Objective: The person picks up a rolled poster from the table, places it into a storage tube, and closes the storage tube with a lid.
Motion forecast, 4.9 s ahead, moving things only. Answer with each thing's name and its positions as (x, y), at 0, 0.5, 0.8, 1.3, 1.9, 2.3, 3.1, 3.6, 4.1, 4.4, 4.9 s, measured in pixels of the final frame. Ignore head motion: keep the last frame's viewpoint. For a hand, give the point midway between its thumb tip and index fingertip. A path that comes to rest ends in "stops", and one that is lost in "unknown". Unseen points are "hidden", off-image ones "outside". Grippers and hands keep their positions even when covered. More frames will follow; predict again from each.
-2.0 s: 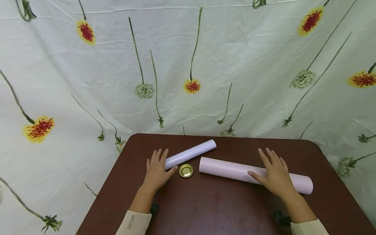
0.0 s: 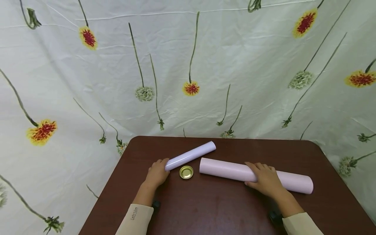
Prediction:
pink storage tube: (254, 174) (255, 174) (259, 175) (262, 173) (267, 171) (269, 171) (274, 171) stops
right hand: (238, 172) (240, 173) (243, 172) (247, 171) (252, 168) (254, 168) (258, 168) stops

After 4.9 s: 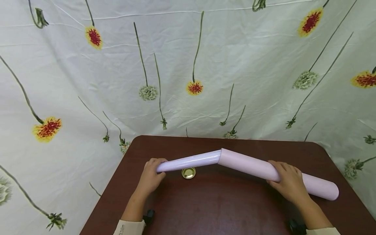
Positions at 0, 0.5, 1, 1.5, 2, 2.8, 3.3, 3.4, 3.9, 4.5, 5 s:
pink storage tube: (277, 173) (276, 174) (276, 174) (275, 175) (275, 175) (272, 176) (270, 176) (270, 176) (270, 177) stops

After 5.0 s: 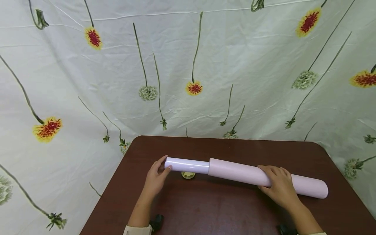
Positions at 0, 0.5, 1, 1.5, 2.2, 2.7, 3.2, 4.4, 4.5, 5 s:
pink storage tube: (267, 178) (266, 177) (265, 178) (264, 178) (263, 177) (261, 177) (260, 177) (258, 176) stops
left hand: (162, 161) (163, 161) (165, 161) (166, 161) (170, 161) (171, 161) (171, 161) (176, 161) stops
right hand: (250, 176) (250, 177) (249, 177) (248, 177) (247, 176) (246, 177) (245, 177) (243, 175) stops

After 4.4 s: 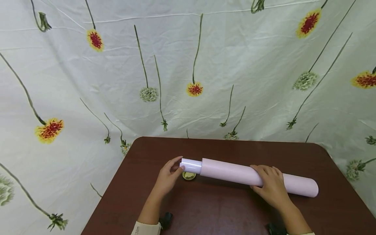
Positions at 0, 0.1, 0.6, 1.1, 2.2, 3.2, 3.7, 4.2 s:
left hand: (176, 162) (177, 162) (178, 161) (181, 162) (187, 165) (189, 166) stops

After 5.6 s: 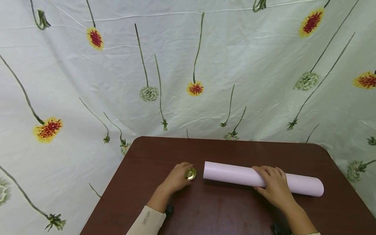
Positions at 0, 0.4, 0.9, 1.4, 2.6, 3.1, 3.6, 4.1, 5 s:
pink storage tube: (262, 178) (262, 178) (262, 178) (261, 178) (260, 177) (259, 177) (257, 177) (255, 178) (252, 178)
round gold lid: (190, 174) (191, 175) (190, 178) (190, 181) (189, 168) (190, 166) (192, 166) (194, 166) (195, 163)
left hand: (184, 173) (185, 175) (184, 177) (183, 181) (185, 167) (185, 165) (188, 165) stops
right hand: (246, 178) (246, 178) (246, 178) (245, 178) (244, 177) (244, 177) (242, 177) (240, 178) (238, 177)

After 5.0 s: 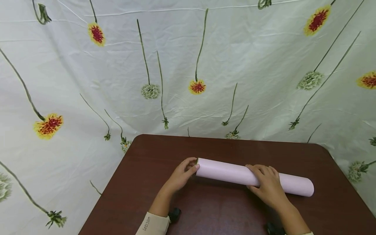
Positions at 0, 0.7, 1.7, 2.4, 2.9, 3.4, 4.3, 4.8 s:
pink storage tube: (254, 177) (248, 177) (245, 177) (243, 176) (242, 175) (238, 172) (226, 167) (226, 168)
left hand: (191, 162) (190, 160) (192, 161) (189, 159) (188, 161) (183, 160) (175, 158) (174, 160)
right hand: (239, 176) (233, 176) (230, 176) (228, 175) (228, 174) (231, 172) (260, 164) (263, 164)

